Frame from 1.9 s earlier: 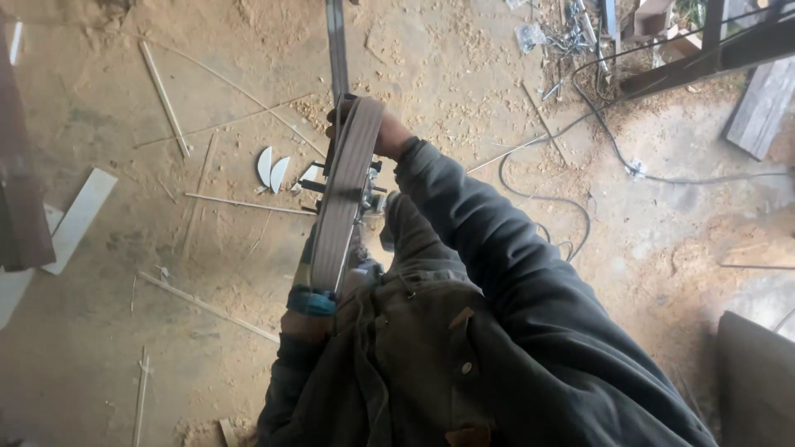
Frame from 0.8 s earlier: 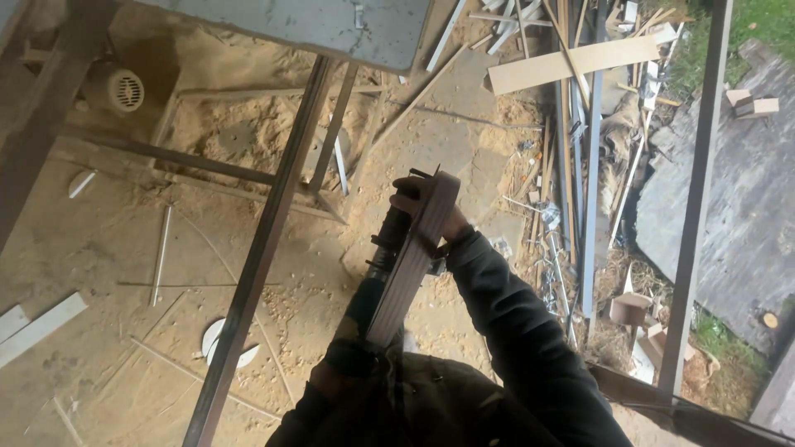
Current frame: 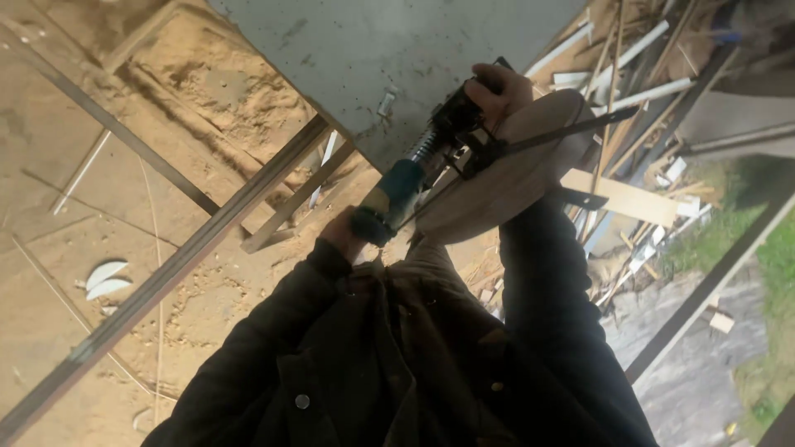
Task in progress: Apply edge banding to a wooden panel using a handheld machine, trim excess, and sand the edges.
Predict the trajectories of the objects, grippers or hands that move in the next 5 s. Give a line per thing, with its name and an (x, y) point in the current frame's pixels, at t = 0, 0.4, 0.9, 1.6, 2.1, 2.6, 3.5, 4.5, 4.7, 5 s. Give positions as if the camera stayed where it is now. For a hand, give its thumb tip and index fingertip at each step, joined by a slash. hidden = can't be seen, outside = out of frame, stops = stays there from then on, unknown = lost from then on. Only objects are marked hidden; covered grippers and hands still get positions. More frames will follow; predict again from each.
teal handheld edge banding machine with tape roll: (462, 155) (426, 148) (458, 182) (772, 302) hidden hidden hidden hidden hidden hidden
left hand: (370, 227)/(366, 219) (357, 205)/(354, 194) (375, 253)/(353, 239) (424, 370)/(411, 360) outside outside outside unknown
right hand: (470, 84)/(475, 69) (456, 80)/(465, 65) (536, 123)/(536, 100) (490, 353)/(488, 345) outside outside outside unknown

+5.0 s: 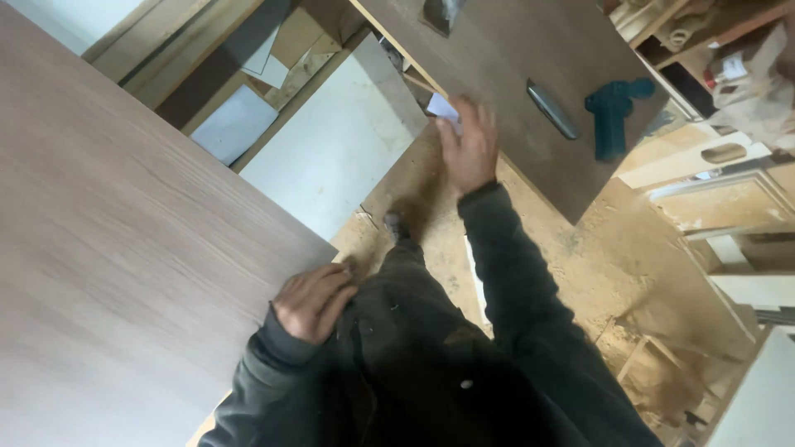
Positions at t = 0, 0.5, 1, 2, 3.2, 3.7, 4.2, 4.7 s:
folded piece of sandpaper: (441, 14) (441, 14) (378, 241) (382, 298) (343, 298) (359, 286) (311, 336) (332, 304)
left hand: (352, 291)/(346, 276) (376, 250)/(366, 236) (352, 261)/(365, 248) (352, 330)/(359, 320) (317, 300)/(318, 294) (355, 310)/(343, 302) (245, 418)/(261, 367) outside/(236, 384)
right hand: (439, 122)/(454, 100) (438, 58)/(443, 46) (407, 257)/(391, 259) (347, 332)/(331, 315) (349, 301)/(329, 283) (346, 307)/(328, 283) (303, 354)/(270, 357) (314, 344)/(289, 328)

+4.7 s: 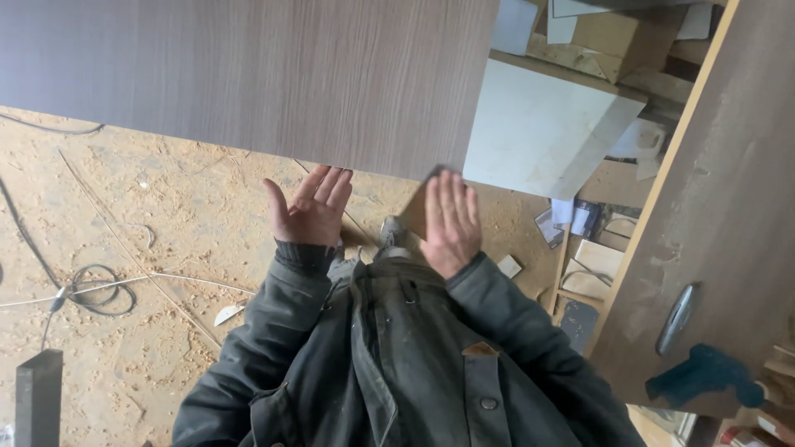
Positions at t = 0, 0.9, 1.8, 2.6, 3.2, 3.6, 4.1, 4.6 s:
folded piece of sandpaper: (427, 202) (374, 199) (379, 201) (257, 203) (212, 227) outside (94, 211) (147, 198)
left hand: (262, 185)/(328, 165) (168, 193)/(247, 161) (88, 187)/(171, 145) (109, 210)/(178, 163) (7, 247)/(82, 186) outside/(25, 189) outside/(31, 166) outside
right hand: (411, 212)/(429, 180) (377, 208)/(376, 175) (376, 215)/(372, 177) (278, 211)/(244, 174) (234, 239)/(182, 202) (5, 215)/outside (124, 225)/(74, 187) (149, 211)/(127, 172)

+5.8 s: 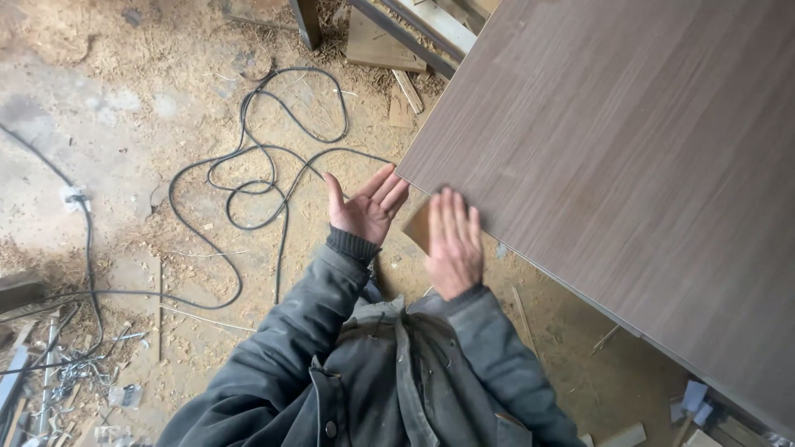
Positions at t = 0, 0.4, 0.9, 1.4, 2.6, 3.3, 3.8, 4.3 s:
folded piece of sandpaper: (427, 221) (386, 195) (417, 216) (421, 224) (646, 414) outside outside outside
left hand: (321, 175)/(393, 167) (320, 179)/(392, 170) (319, 178)/(388, 177) (329, 181)/(392, 175) (522, 313)/(551, 263) outside outside outside
right hand: (444, 237)/(445, 197) (412, 212)/(407, 172) (435, 229)/(426, 189) (429, 231)/(423, 190) (619, 408)/(667, 411) outside outside outside

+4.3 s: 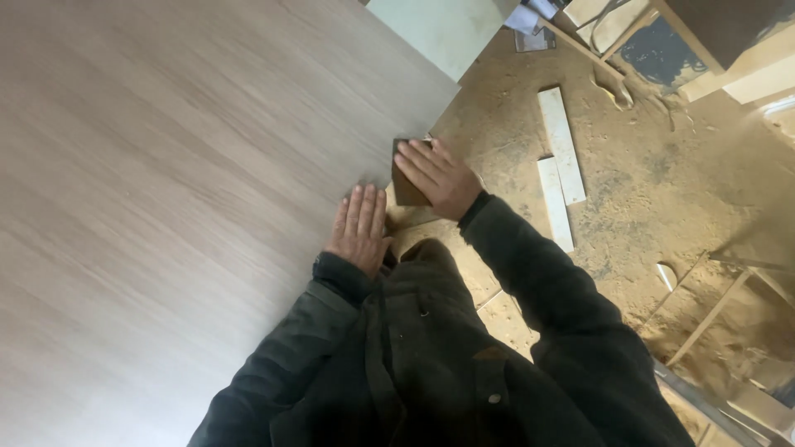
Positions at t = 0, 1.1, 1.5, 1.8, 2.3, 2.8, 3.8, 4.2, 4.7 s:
folded piece of sandpaper: (412, 173) (474, 143) (471, 166) (462, 199) (421, 289) outside outside outside (356, 443)
left hand: (392, 240)/(378, 193) (455, 174)/(431, 145) (414, 201)/(386, 185) (403, 221)/(366, 213) (362, 272)/(335, 263) outside outside outside outside
right hand: (422, 169)/(412, 142) (470, 148)/(463, 127) (471, 170)/(458, 157) (463, 199)/(446, 190) (425, 284)/(400, 290) (373, 444)/outside outside outside outside/(353, 428)

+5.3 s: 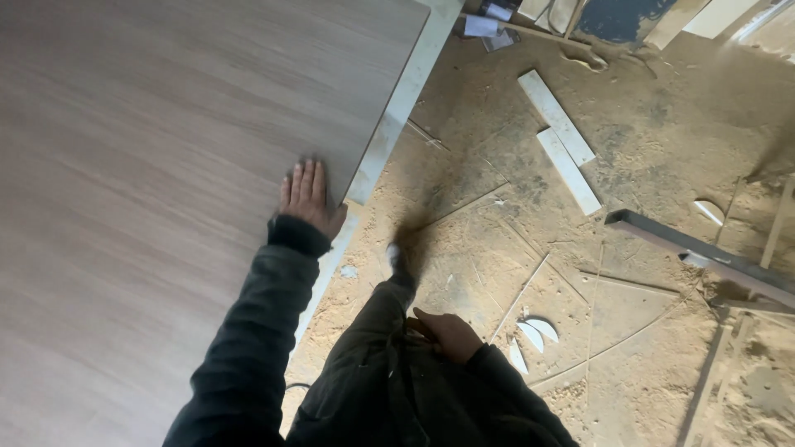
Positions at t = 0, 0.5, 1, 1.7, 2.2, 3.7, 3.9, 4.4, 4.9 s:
folded piece of sandpaper: (419, 327) (454, 265) (494, 71) outside outside hidden hidden hidden hidden
grey metal utility knife: hidden hidden outside outside hidden (398, 174) stops
left hand: (343, 208)/(314, 164) (367, 135)/(347, 93) (365, 128)/(364, 127) (377, 129)/(376, 149) (387, 145)/(388, 159) (361, 132)/(354, 130) (359, 132)/(356, 130) (362, 135)/(363, 131) (362, 138)/(357, 133)
right hand: (423, 328)/(412, 312) (465, 285)/(453, 246) (498, 84)/(497, 46) unknown

